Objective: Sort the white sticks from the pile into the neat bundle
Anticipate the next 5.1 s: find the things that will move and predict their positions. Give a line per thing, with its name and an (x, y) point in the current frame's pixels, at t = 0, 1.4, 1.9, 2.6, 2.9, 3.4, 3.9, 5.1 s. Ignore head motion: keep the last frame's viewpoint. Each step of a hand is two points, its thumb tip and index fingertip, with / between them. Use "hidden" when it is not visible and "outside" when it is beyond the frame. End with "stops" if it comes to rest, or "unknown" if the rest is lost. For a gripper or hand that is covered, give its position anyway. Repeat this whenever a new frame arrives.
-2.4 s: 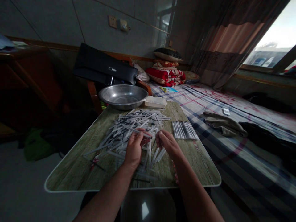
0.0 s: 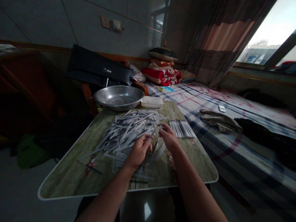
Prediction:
white pen-like stick: (150, 137) (155, 135) (155, 137) (153, 138) (153, 139) (155, 141) (188, 130) (188, 128)
left hand: (153, 139)/(154, 139) (153, 141)/(155, 141) (153, 141)/(156, 140) (153, 141)/(157, 141) (153, 142)/(156, 143) (154, 144)/(156, 141) (153, 144)/(156, 136) (158, 152)/(161, 146)
right hand: (160, 129)/(158, 126) (163, 128)/(162, 126) (161, 130)/(161, 128) (159, 128)/(157, 134) unknown

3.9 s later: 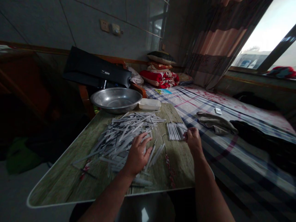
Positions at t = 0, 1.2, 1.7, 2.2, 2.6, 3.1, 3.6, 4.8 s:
left hand: (150, 147)/(153, 139) (155, 154)/(158, 148) (155, 154)/(158, 149) (155, 155)/(157, 150) (155, 155)/(158, 149) (155, 155)/(158, 149) (155, 155)/(158, 150) (148, 146)/(151, 145)
right hand: (187, 129)/(188, 130) (183, 134)/(183, 132) (181, 137)/(181, 135) (183, 138)/(181, 136) (181, 136)/(179, 134) (179, 137)/(178, 136) (179, 137)/(178, 134) (155, 135)/(155, 136)

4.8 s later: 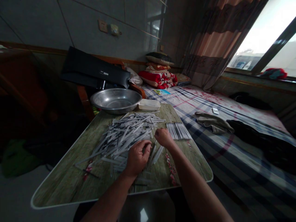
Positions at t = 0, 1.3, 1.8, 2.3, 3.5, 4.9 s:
white pen-like stick: hidden (143, 138) (141, 141) (141, 139) (151, 144) (146, 143)
left hand: (150, 145)/(152, 145) (147, 139)/(147, 138) (144, 137)/(144, 140) (145, 138)/(145, 140) (154, 144)/(158, 144) (150, 141)/(145, 132)
right hand: (156, 135)/(156, 136) (152, 149)/(152, 149) (155, 121)/(154, 120) (151, 123)/(149, 123) (168, 127)/(177, 118) (156, 127)/(153, 124)

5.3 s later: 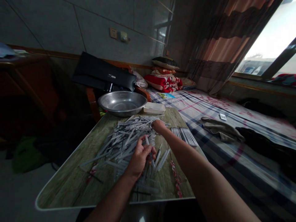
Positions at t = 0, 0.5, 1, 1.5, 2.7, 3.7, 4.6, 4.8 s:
white pen-like stick: (149, 147) (148, 147) (153, 144) (154, 144) (157, 146) stops
left hand: (153, 144)/(148, 137) (152, 144)/(148, 137) (155, 145)/(156, 142) (158, 147)/(159, 145) (158, 151)/(162, 144) stops
right hand: (154, 127)/(152, 127) (153, 125)/(151, 125) (160, 138)/(161, 137) (160, 139)/(160, 137) (161, 144)/(160, 145) (164, 147)/(161, 146) (162, 144)/(165, 151) (162, 144)/(165, 151)

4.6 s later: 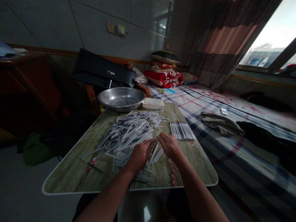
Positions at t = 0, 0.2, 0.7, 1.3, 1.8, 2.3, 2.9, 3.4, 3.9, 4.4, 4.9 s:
white pen-like stick: (155, 140) (155, 140) (154, 141) (148, 137) (140, 134) (140, 134) (146, 136) (149, 136) (149, 136) (151, 138) (152, 139)
left hand: (154, 145)/(158, 140) (154, 145)/(158, 139) (155, 146)/(159, 140) (148, 140)/(152, 134) (141, 136)/(142, 129) (141, 136)/(143, 129) (148, 138)/(151, 135) (150, 140)/(153, 137) (150, 140)/(153, 138) (151, 143)/(156, 138) (151, 142)/(156, 138)
right hand: (158, 137)/(161, 144) (158, 137)/(161, 143) (157, 137)/(161, 146) (155, 126)/(154, 126) (149, 126)/(147, 126) (151, 124)/(149, 125) (154, 127)/(153, 124) (151, 134)/(151, 132) (151, 136)/(151, 133) (152, 135)/(156, 142) (155, 139)/(154, 140)

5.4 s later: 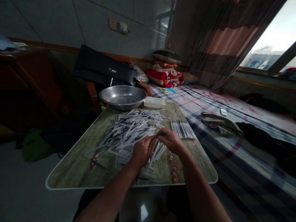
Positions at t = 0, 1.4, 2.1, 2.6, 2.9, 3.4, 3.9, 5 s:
white pen-like stick: (155, 138) (154, 136) (140, 134) (145, 136) (143, 132) (142, 132) (147, 134) (146, 137)
left hand: (154, 141)/(159, 136) (153, 140)/(157, 135) (140, 133)/(141, 132) (146, 133)/(142, 130) (139, 129)/(139, 131) (137, 128)/(137, 130) (140, 129)/(141, 132) (141, 128)/(143, 133)
right hand: (158, 137)/(157, 139) (157, 131)/(158, 138) (155, 130)/(152, 126) (160, 128)/(159, 126) (165, 127)/(166, 129) (158, 132)/(159, 132) (156, 137)/(154, 137) (152, 143)/(148, 144)

